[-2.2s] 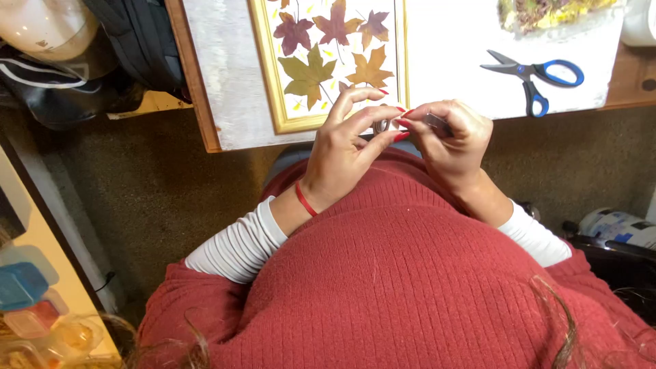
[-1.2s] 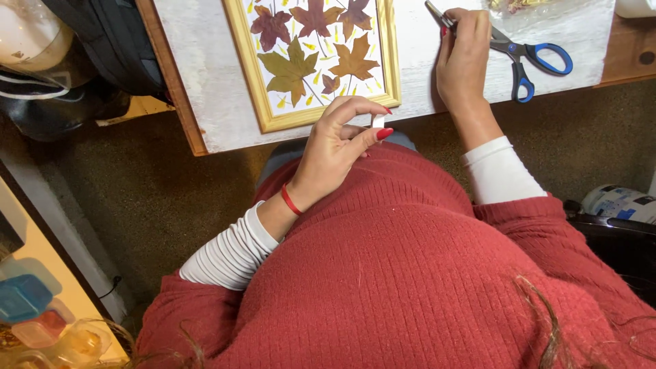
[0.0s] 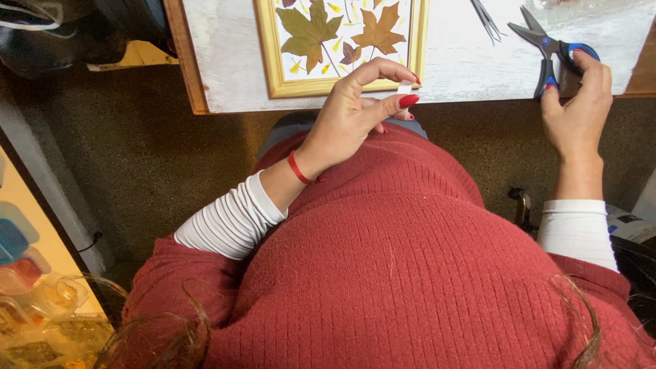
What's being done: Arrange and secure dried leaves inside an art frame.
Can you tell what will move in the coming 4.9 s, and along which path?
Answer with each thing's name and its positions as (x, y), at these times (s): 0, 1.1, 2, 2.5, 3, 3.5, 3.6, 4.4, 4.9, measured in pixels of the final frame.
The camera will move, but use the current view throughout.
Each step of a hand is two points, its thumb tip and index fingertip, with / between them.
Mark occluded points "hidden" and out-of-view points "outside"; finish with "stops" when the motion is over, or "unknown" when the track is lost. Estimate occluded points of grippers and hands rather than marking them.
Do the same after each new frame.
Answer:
blue and black scissors: (549, 45) (518, 122) (510, 104) (506, 107) (505, 107) (505, 112) (505, 113) (535, 69) (552, 62)
small white tape roll: (404, 93) (423, 100) (422, 111) (425, 116) (423, 112) (432, 103) (436, 106) (481, 74) (482, 71)
left hand: (408, 103)/(414, 84) (421, 118)/(437, 86) (420, 126)/(437, 101) (426, 128)/(444, 108) (425, 124)/(441, 105) (428, 121)/(446, 97) (428, 124)/(454, 90) (469, 89)/(508, 69) (493, 96)/(514, 71)
right hand: (561, 95)/(576, 67) (512, 163)/(525, 101) (528, 136)/(526, 80) (522, 141)/(518, 83) (519, 138)/(524, 81) (525, 145)/(518, 91) (515, 154)/(519, 95) (545, 107)/(555, 57) (568, 97)/(587, 62)

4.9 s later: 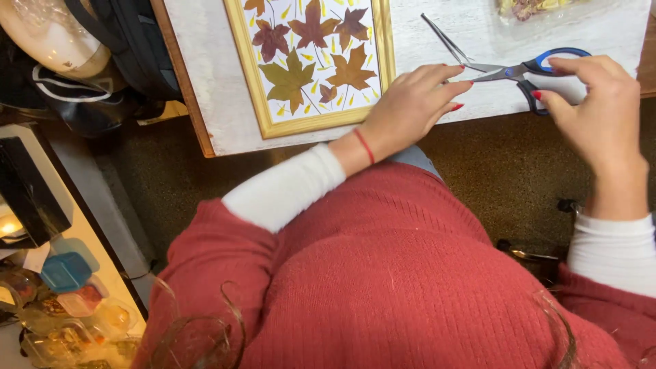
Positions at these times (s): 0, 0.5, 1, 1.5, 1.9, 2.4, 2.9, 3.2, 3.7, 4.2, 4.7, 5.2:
small piece of tape: hidden (381, 132) (360, 135) (359, 136) (354, 134) (351, 133) (352, 133) (354, 134) (354, 135) stops
left hand: (455, 112)/(469, 87) (359, 138)/(369, 114) (343, 146)/(348, 120) (342, 144)/(346, 121) (338, 141)/(340, 117) (333, 137)/(335, 120) (336, 138)/(337, 120) (335, 138)/(338, 121) (333, 139)/(337, 115) (334, 143)/(335, 117) (329, 141)/(329, 120) (327, 141)/(329, 120)
right hand: (539, 102)/(547, 68) (409, 131)/(391, 123) (383, 147)/(364, 137) (379, 146)/(367, 133) (375, 144)/(365, 131) (375, 142)/(363, 128) (375, 140)/(365, 127) (376, 142)/(366, 129) (378, 144)/(366, 130) (375, 144)/(366, 139) (368, 143)/(359, 131) (374, 145)/(361, 134)

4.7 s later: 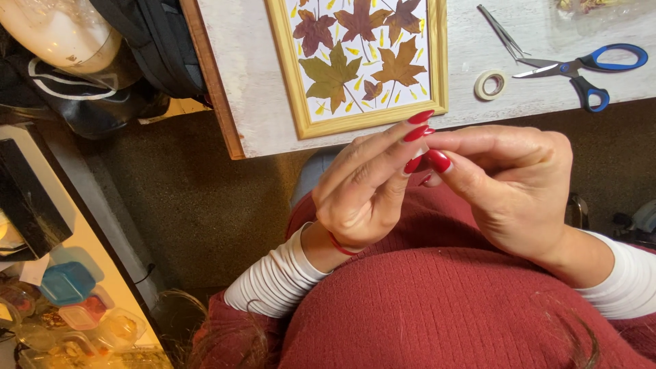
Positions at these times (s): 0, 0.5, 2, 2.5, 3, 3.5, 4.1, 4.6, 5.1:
left hand: (406, 155)/(414, 131) (401, 154)/(414, 131) (398, 147)/(411, 124) (395, 148)/(410, 125) (391, 148)/(406, 125) stops

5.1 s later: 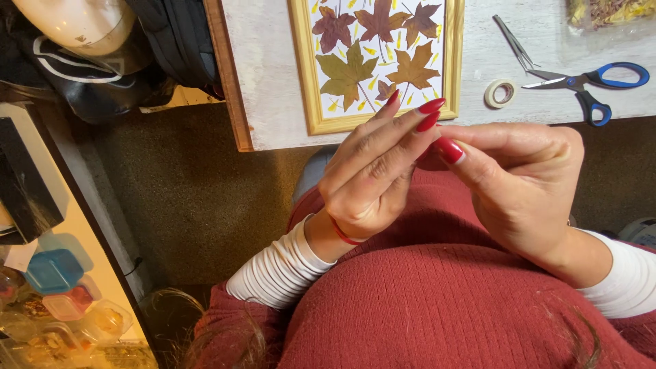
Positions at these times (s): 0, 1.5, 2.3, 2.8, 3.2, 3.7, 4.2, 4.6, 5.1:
metal tweezers: (514, 43) (514, 43) (514, 43) (514, 43) (514, 43) (514, 43) (514, 43) (514, 43) (492, 38)
small piece of tape: hidden hidden (432, 132) (435, 133) (433, 130) (432, 131) (428, 134) (427, 112) (405, 87)
left hand: (414, 142)/(429, 119) (414, 138)/(431, 111) (411, 140)/(428, 111) (414, 154)/(427, 113) (414, 153)/(425, 114) (416, 153)/(425, 114) (412, 148)/(423, 113) (407, 136)/(417, 118) (376, 98)/(404, 75)
right hand: (453, 145)/(445, 139) (453, 138)/(443, 131) (452, 136)/(442, 132) (454, 147)/(446, 135) (450, 144)/(438, 137) (448, 145)/(437, 137) (454, 138)/(443, 131) (468, 121)/(451, 107) (498, 50)/(507, 37)

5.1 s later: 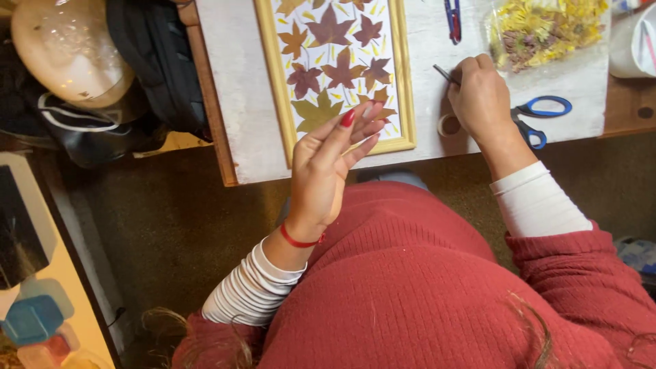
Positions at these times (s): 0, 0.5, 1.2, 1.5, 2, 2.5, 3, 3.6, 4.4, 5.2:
metal tweezers: (447, 76) (453, 67) (481, 66) (423, 178) (469, 136) (475, 155) (473, 159) (471, 154) (475, 147) (516, 120)
small piece of tape: (367, 111) (361, 107) hidden hidden hidden (409, 154) (404, 162) (406, 154) (397, 137) (401, 153)
left hand: (343, 119)/(366, 102) (339, 118)/(363, 103) (290, 117)/(312, 92) (337, 134)/(357, 120) (392, 161)/(398, 141) (394, 170)/(406, 141) (389, 168)/(400, 140) (391, 167)/(403, 141) (384, 156)/(394, 142) (395, 174)/(401, 138)
right hand: (453, 86)/(459, 75) (464, 74)/(462, 72) (496, 55)/(497, 50) (432, 167)/(424, 164) (446, 155)/(440, 156) (424, 163)/(416, 156) (422, 166)/(416, 157) (419, 161)/(414, 157) (430, 154)/(427, 164) (468, 143)/(463, 138)

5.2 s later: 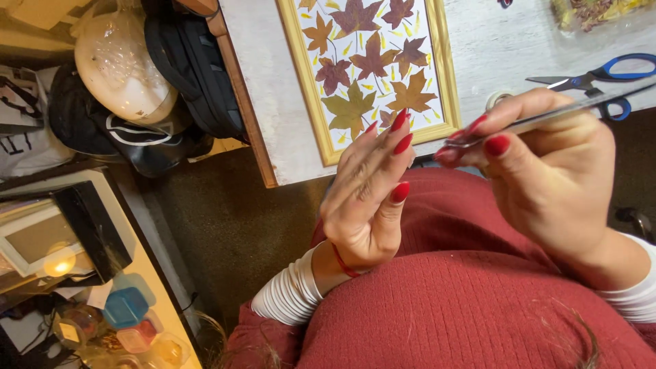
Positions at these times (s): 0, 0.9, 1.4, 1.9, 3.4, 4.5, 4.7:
metal tweezers: (548, 117) (539, 128) (544, 125) (521, 105) (533, 118) (543, 131) (543, 132)
left hand: (407, 183)/(410, 142) (417, 186)/(419, 149) (421, 185)/(418, 146) (404, 169)/(416, 140) (412, 167)/(415, 135) stops
right hand: (493, 140)/(487, 133) (470, 148)/(500, 125) (466, 146)/(492, 129) (457, 134)/(476, 124) (457, 136)/(481, 125) (456, 142)/(493, 131) (458, 143)/(492, 132)

